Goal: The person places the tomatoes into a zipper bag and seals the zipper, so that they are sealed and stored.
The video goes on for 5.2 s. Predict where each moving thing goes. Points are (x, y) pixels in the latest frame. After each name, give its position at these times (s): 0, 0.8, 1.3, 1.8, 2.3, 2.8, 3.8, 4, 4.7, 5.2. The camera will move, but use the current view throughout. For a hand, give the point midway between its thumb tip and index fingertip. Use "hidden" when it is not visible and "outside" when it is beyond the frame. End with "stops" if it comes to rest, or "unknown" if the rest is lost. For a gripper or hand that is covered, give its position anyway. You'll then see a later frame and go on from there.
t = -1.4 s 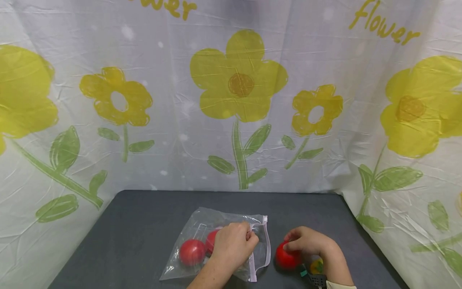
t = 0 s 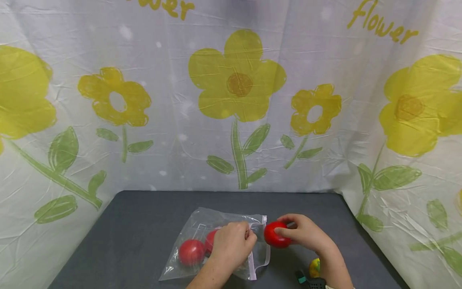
red tomato: (277, 234) (258, 233) (251, 225) (242, 221) (231, 222) hidden hidden hidden hidden hidden
right hand: (273, 227) (250, 228) (247, 222) (246, 225) (240, 235) (240, 238) (270, 225) (282, 226) (307, 236) (311, 252)

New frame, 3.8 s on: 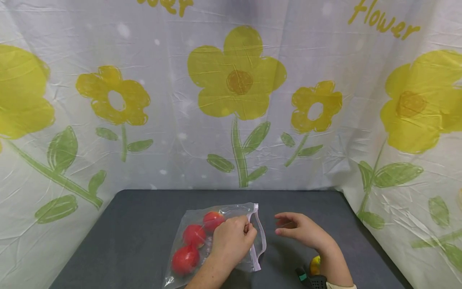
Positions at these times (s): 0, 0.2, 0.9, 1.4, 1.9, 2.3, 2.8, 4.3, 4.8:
yellow-red tomato with green stem: (318, 267) (318, 267) (318, 267) (322, 272) (316, 269) (306, 255) (290, 239) hidden hidden
right hand: (270, 224) (283, 224) (308, 235) (312, 250) (308, 251) (299, 241) (285, 227) (237, 240) unknown

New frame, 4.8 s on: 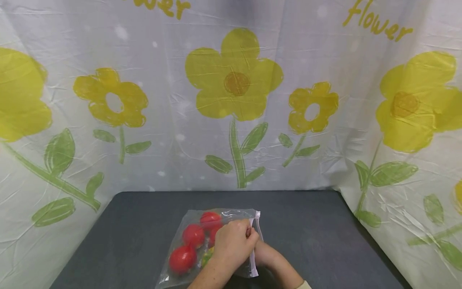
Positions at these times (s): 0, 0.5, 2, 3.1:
clear plastic zipper bag: (212, 246) (213, 247) (220, 244) (223, 246)
left hand: (244, 234) (246, 234) (246, 265) unknown

